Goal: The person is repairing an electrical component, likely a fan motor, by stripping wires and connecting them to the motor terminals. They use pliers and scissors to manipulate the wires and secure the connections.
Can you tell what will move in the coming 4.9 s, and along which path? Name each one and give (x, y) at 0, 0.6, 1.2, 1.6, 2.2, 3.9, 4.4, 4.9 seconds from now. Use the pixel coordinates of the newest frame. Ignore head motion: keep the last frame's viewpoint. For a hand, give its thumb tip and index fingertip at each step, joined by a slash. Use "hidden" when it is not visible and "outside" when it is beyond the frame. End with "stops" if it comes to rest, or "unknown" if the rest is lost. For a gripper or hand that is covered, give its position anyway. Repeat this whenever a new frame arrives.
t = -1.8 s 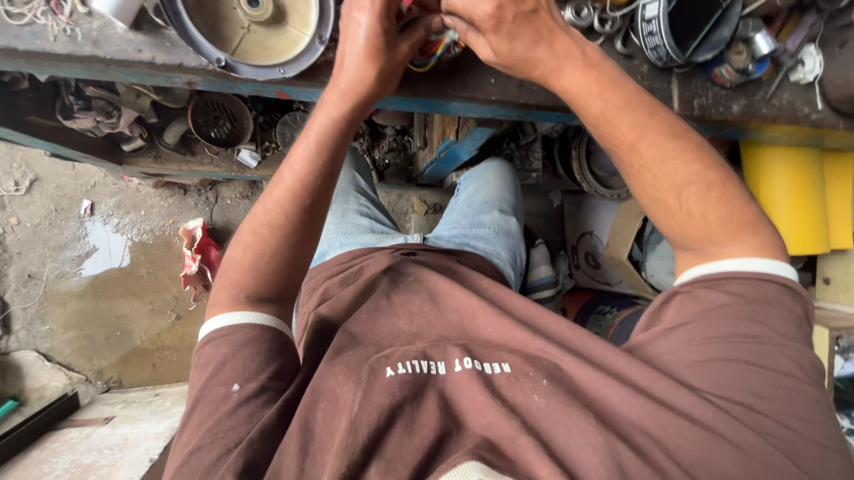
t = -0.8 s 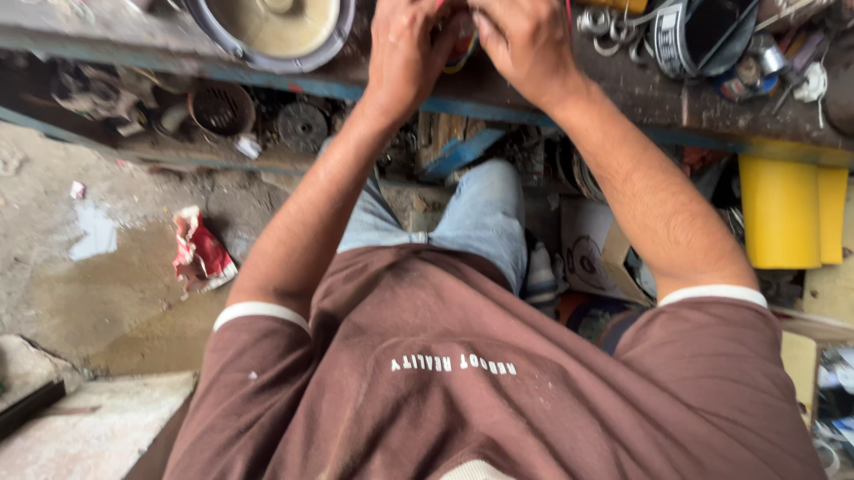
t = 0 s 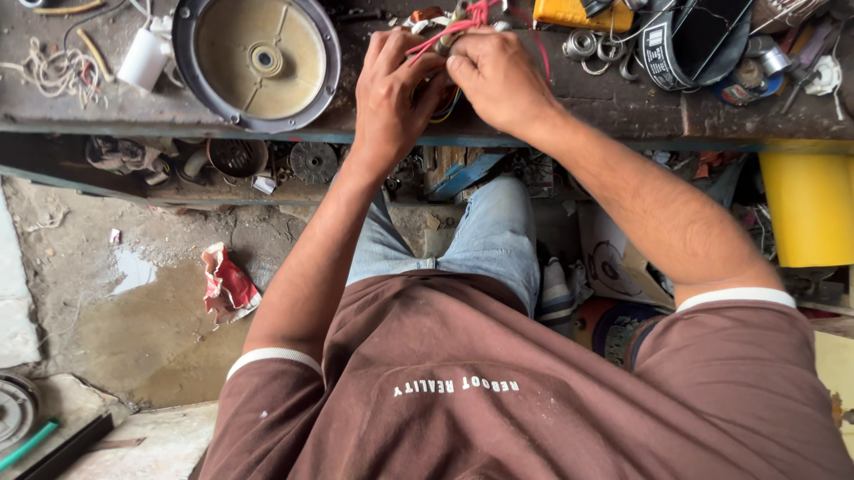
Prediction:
fan motor stator with shaft and coloured leads: (438, 60) (439, 61) (432, 68) (433, 70) (438, 72) (445, 110) (446, 97) (453, 103)
knotted red wire: (470, 19) (462, 19) (456, 20) (437, 22) (456, 17) (540, 111) (502, 64) (518, 47)
left hand: (441, 80)/(440, 55) (436, 73)/(433, 52) (434, 73)/(429, 56) (429, 79)/(426, 59) (451, 107)/(432, 59) (438, 118)/(421, 101) (439, 109)/(428, 89) (436, 102)/(428, 88)
right hand: (452, 60)/(462, 68) (451, 81)/(458, 74) (456, 72)/(468, 65) (444, 59)/(460, 77) (439, 35)/(445, 18) (468, 63)/(459, 51) (454, 71)/(446, 45) (464, 57)/(467, 47)

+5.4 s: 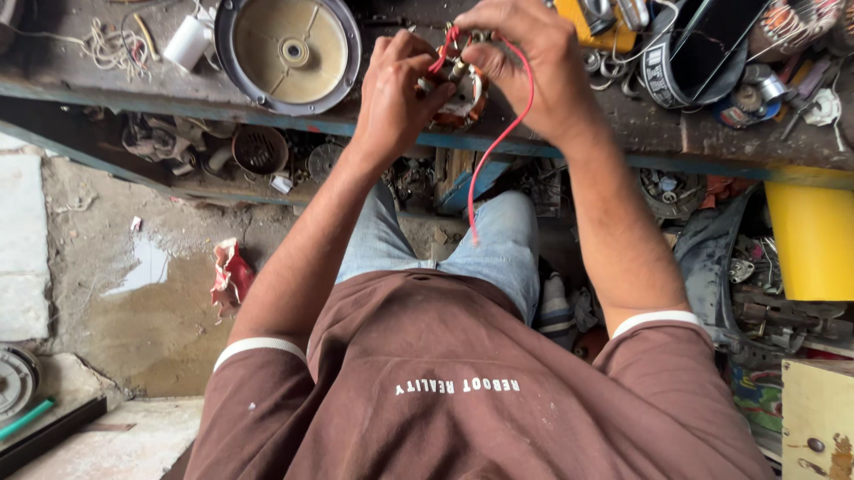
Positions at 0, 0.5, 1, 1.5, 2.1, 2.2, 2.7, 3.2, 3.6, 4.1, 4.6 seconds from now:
fan motor stator with shaft and coloured leads: (454, 93) (459, 84) (461, 96) (466, 93) (469, 88) (467, 84) (465, 91) (468, 87) (471, 86) (473, 77) (466, 66)
knotted red wire: (520, 56) (521, 38) (546, 53) (566, 60) (510, 86) (495, 76) (531, 79) (507, 50) (511, 34) (517, 53) (493, 13)
left hand: (449, 90)/(441, 73) (449, 86)/(439, 71) (447, 84)/(441, 60) (451, 89)/(443, 78) (453, 82)/(445, 73) (454, 80)/(445, 73) (455, 81)/(446, 74) (456, 80)/(448, 69) (456, 82)/(449, 73) (462, 88)/(452, 74) (464, 75)/(450, 66)
right hand: (463, 56)/(467, 27) (477, 41)/outside (490, 32)/(488, 14) (519, 17)/(504, 18) (479, 46)/(487, 37) (475, 46)/(483, 37) (506, 25)/(500, 33) (490, 38)/(493, 30) (490, 26)/(496, 21) (496, 31)/(499, 27) (491, 12)/(494, 18)

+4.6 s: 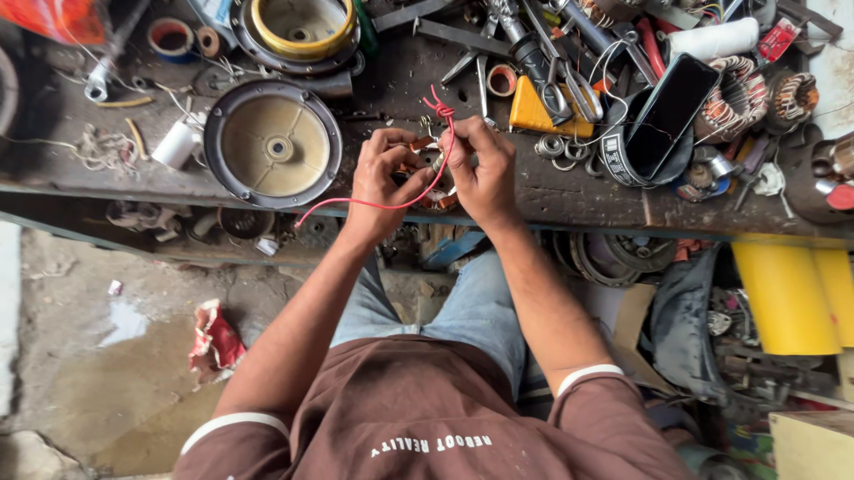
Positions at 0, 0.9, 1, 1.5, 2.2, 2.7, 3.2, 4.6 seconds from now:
fan motor stator with shaft and coloured leads: (431, 173) (449, 184) (451, 184) (443, 179) (440, 156) (441, 163) (435, 167) (429, 154)
knotted red wire: (450, 136) (477, 162) (483, 155) (463, 149) (482, 137) (507, 142) (496, 190) (402, 145)
left hand: (431, 178)/(419, 170) (436, 182)/(421, 146) (433, 182)/(420, 145) (430, 183)/(424, 151) (430, 153)/(432, 135) (429, 159)/(432, 147) (426, 145)/(422, 134) (410, 154)/(406, 141)
right hand: (448, 136)/(451, 139) (507, 168)/(474, 137) (492, 175)/(460, 150) (472, 167)/(456, 156) (456, 144)/(457, 135) (464, 147)/(468, 140) (469, 140)/(473, 143) (557, 395)/(569, 391)

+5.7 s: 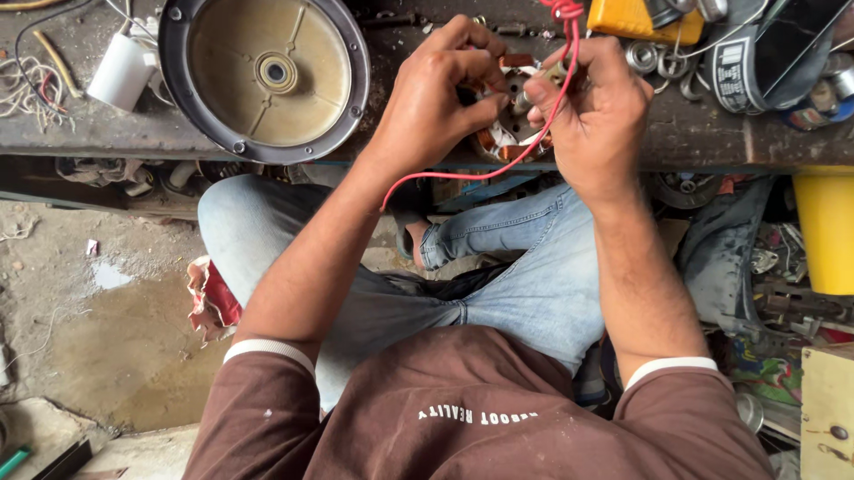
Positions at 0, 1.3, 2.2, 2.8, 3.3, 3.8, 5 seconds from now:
fan motor stator with shaft and coloured leads: (514, 112) (535, 126) (526, 123) (532, 114) (534, 117) (537, 116) (531, 100)
knotted red wire: (574, 51) (686, 92) (598, 61) (551, 45) stops
left hand: (496, 105)/(489, 89) (515, 126)/(518, 114) (503, 116)/(510, 100) (533, 91)/(528, 75) (551, 89)/(556, 64) (553, 92)/(554, 58) (543, 79)/(551, 50)
right hand: (528, 73)/(550, 63) (660, 54)/(629, 47) unknown

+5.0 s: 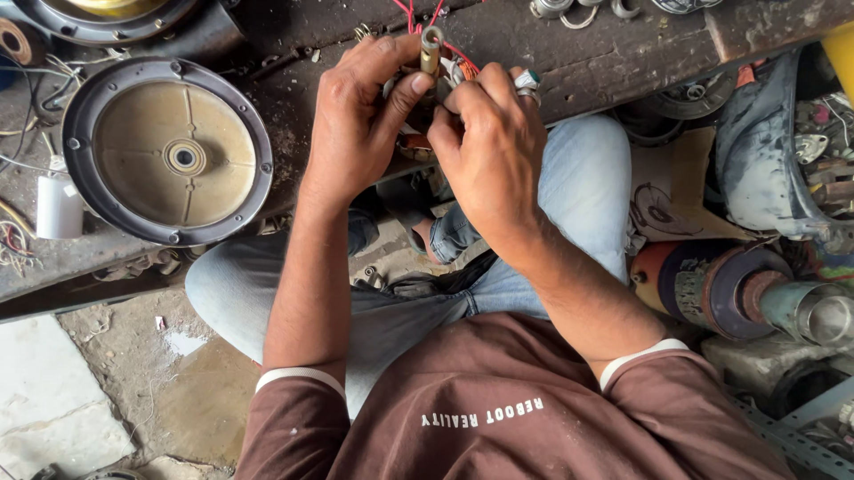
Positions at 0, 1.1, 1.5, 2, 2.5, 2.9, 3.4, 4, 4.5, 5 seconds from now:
fan motor stator with shaft and coloured leads: (430, 100) (424, 104) (421, 111) (420, 102) (425, 101) (424, 102) (426, 90) (421, 100) (413, 104) (405, 109)
left hand: (430, 77)/(424, 45) (423, 78)/(427, 56) (419, 84)/(422, 59) (419, 82)/(412, 56) (421, 81)/(414, 59) (420, 82)/(414, 63) (412, 73)/(415, 60) (412, 77)/(407, 74) (410, 75)/(404, 64) (401, 81)/(400, 62)
right hand: (439, 110)/(453, 116) (403, 139)/(432, 121) (390, 153)/(423, 133) (431, 136)/(438, 131) (428, 111)/(440, 113) (428, 108)/(438, 102) (402, 119)/(436, 98) (421, 117)/(431, 114) (424, 98)/(428, 92) (410, 117)/(426, 114)

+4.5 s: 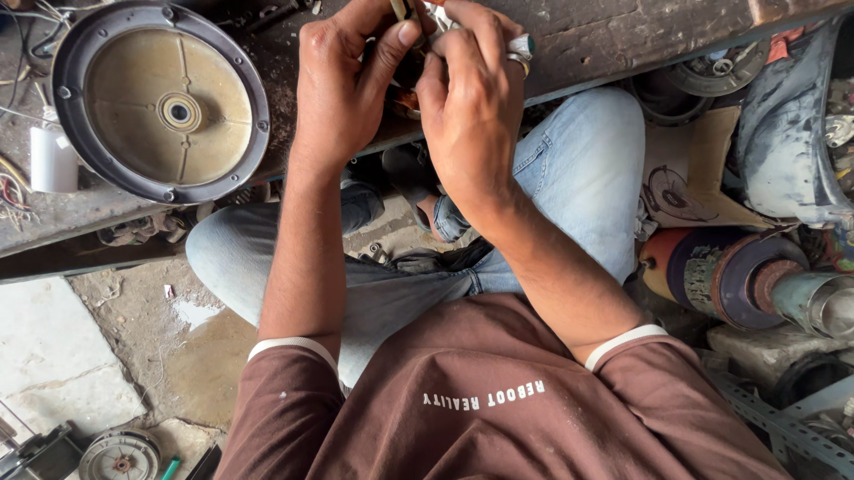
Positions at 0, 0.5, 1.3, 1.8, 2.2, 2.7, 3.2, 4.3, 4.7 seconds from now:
fan motor stator with shaft and coloured leads: (419, 61) (409, 65) (409, 57) (414, 54) (402, 66) (397, 77) (403, 63) (387, 19) (387, 19)
left hand: (416, 27)/(410, 15) (407, 33)/(405, 12) (397, 27)/outside (406, 31)/(405, 5) (416, 53)/(410, 8) (420, 59)/(420, 13) (408, 49)/outside (409, 41)/(400, 40) (384, 56)/(369, 46)
right hand: (433, 56)/(436, 50) (416, 77)/(434, 73) (386, 87)/(416, 73) (434, 67)/(443, 58) (432, 56)/(436, 45) (453, 79)/(451, 66) (498, 77)/(498, 59) (438, 99)/(439, 71) (423, 118)/(423, 81)

